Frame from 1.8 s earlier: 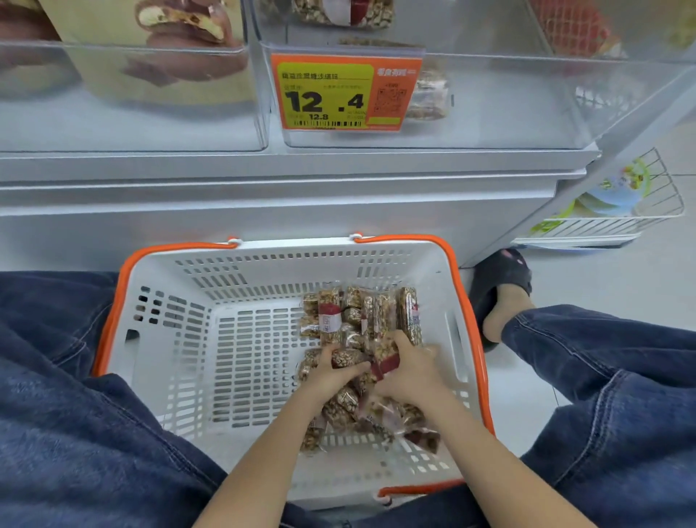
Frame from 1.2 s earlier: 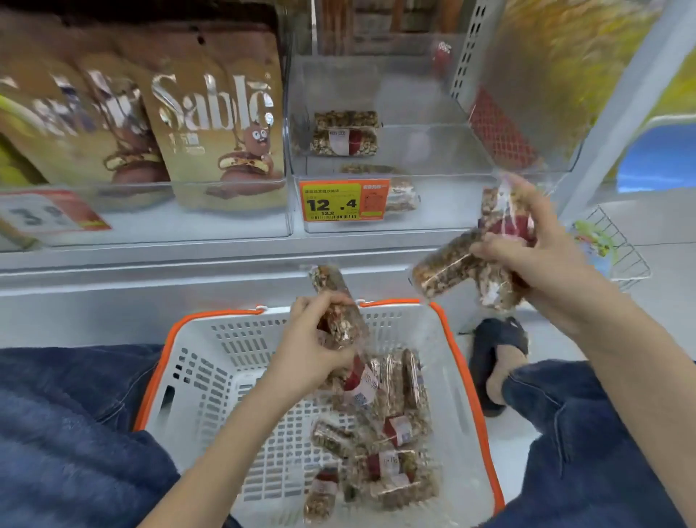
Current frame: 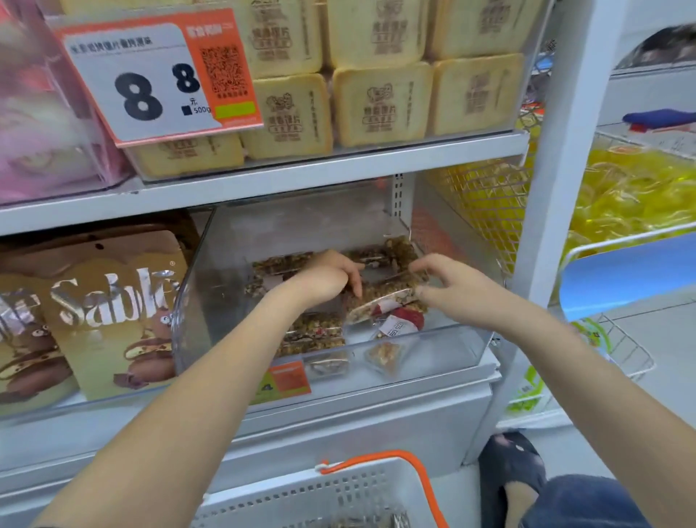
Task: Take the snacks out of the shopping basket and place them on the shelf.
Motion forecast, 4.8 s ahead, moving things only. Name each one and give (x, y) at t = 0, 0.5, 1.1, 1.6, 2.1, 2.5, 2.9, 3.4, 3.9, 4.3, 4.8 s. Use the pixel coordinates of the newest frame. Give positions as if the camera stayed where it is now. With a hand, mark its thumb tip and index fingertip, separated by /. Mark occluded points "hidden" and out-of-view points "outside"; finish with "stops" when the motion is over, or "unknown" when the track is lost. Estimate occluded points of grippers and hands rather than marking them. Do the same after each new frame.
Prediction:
bunch of wrapped nut bars: hidden hidden outside outside outside outside (311, 319) (306, 315) stops
bunch of wrapped nut bars: hidden hidden outside outside outside outside (425, 246) (380, 246) stops
left hand: (343, 282)/(370, 293) (278, 362)/(303, 367) outside outside outside outside (298, 386)/(279, 356) (257, 350)/(283, 324) outside outside outside
right hand: (416, 285)/(405, 264) (426, 359)/(401, 364) outside outside outside outside (390, 332)/(408, 245) (396, 285)/(386, 264) outside outside/(380, 518) outside/(404, 522)

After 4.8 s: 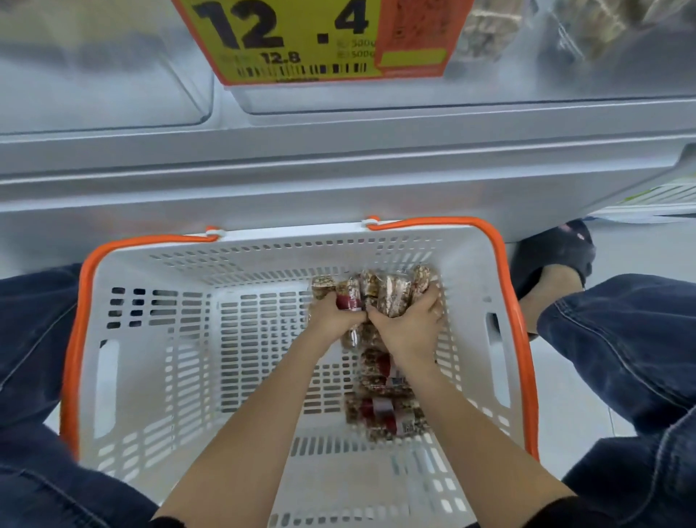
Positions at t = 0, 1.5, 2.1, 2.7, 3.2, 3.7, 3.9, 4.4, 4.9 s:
bunch of wrapped nut bars: (346, 299) outside outside outside outside outside outside outside hidden
bunch of wrapped nut bars: (405, 292) hidden outside outside outside outside outside outside hidden
bunch of wrapped nut bars: hidden outside outside (254, 378) (311, 329) (334, 343) (330, 356) (306, 359) hidden
bunch of wrapped nut bars: hidden hidden (403, 398) (371, 366) (374, 371) (374, 369) (374, 370) (388, 330) hidden

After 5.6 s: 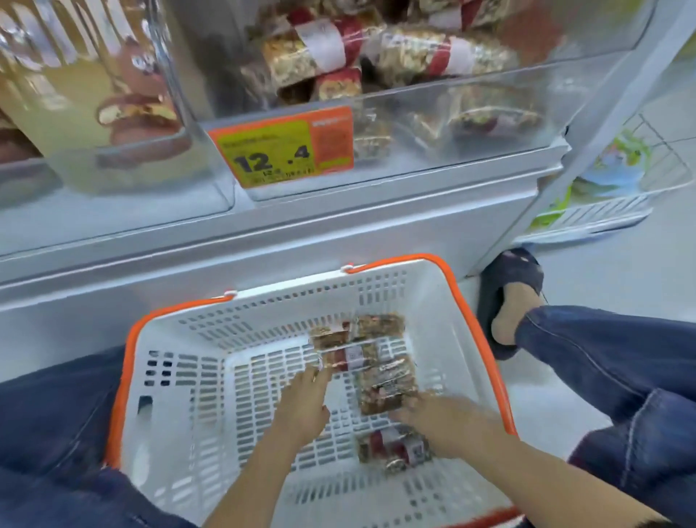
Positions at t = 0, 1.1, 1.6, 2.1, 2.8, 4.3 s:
bunch of wrapped nut bars: (343, 348) (341, 370) (338, 374) (347, 367) (332, 294) hidden
bunch of wrapped nut bars: (394, 447) (399, 455) (399, 438) (394, 393) (418, 240) hidden
bunch of wrapped nut bars: (381, 365) (381, 365) (381, 365) (381, 365) (381, 365) (385, 378)
left hand: (326, 399)/(330, 365) (339, 393)/(325, 354) (341, 379)/(330, 371) (357, 393)/(324, 353) (343, 329)/(330, 245) (379, 379)/(374, 339)
right hand: (427, 433)/(398, 405) (389, 482)/(396, 439) (394, 473)/(394, 405) (379, 411)/(396, 385) (424, 303)/(416, 220) (417, 414)/(389, 376)

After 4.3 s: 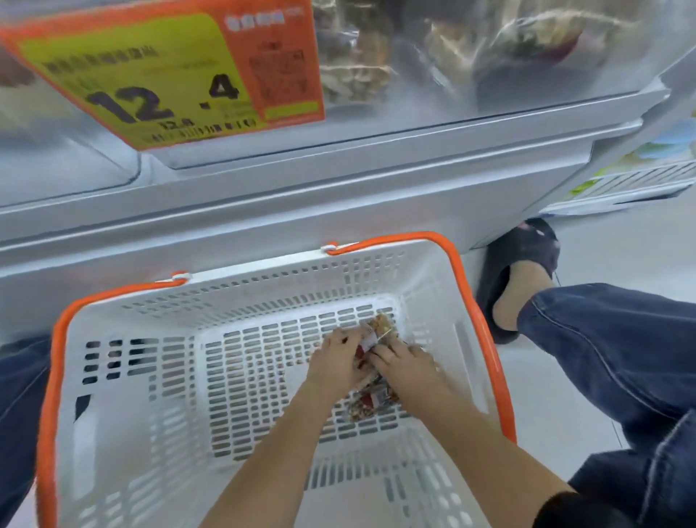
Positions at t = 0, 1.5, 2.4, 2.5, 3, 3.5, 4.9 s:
bunch of wrapped nut bars: (372, 365) outside hidden hidden hidden hidden hidden
left hand: (365, 366)/(361, 320) outside outside outside outside outside outside
right hand: (404, 404)/(377, 360) outside outside outside outside outside outside

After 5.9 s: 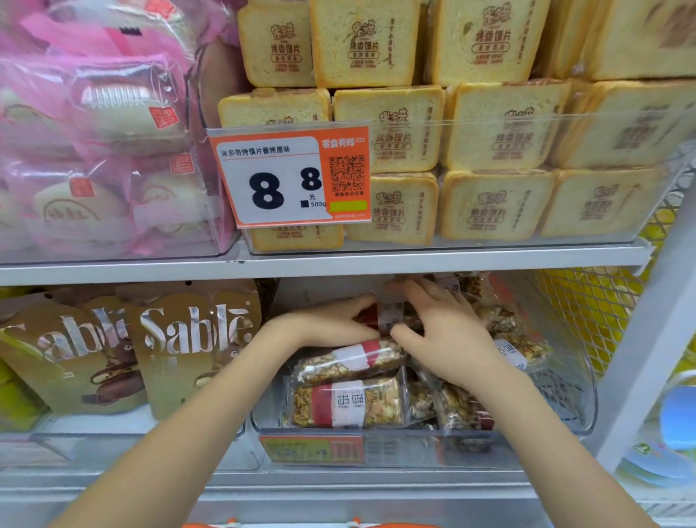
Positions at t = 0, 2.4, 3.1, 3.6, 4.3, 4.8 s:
wrapped nut bar with red label: (386, 316) (376, 327) (378, 328) (379, 328) (421, 323) hidden
left hand: (385, 337)/(391, 306) (345, 318)/(351, 306) (352, 312)/(355, 295) unknown
right hand: (391, 321)/(385, 285) (356, 365)/(373, 319) (361, 363)/(376, 321) (362, 364)/(377, 317) (414, 342)/(432, 303) (351, 384)/(352, 353)

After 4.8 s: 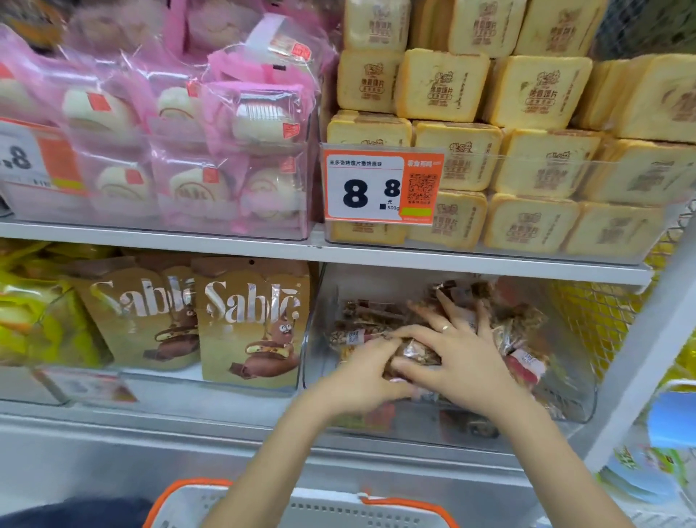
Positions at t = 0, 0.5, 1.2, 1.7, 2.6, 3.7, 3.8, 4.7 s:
wrapped nut bar with red label: hidden hidden (381, 314) (387, 307) (377, 318) (372, 313) (372, 311) (374, 291)
wrapped nut bar with red label: hidden hidden hidden hidden (413, 313) (416, 340) stops
left hand: (413, 382)/(412, 361) (392, 342)/(387, 322) (357, 315)/(366, 293) (375, 286)/(367, 284) (385, 308)/(388, 323) (352, 313)/(360, 309) (351, 312)/(360, 306) (366, 281)/(360, 281)
right hand: (393, 358)/(388, 337) (411, 340)/(397, 305) (386, 331)/(384, 322) (394, 317)/(403, 272) (417, 325)/(421, 296) (411, 346)/(412, 321) (411, 346)/(412, 321) (416, 341)/(415, 320)

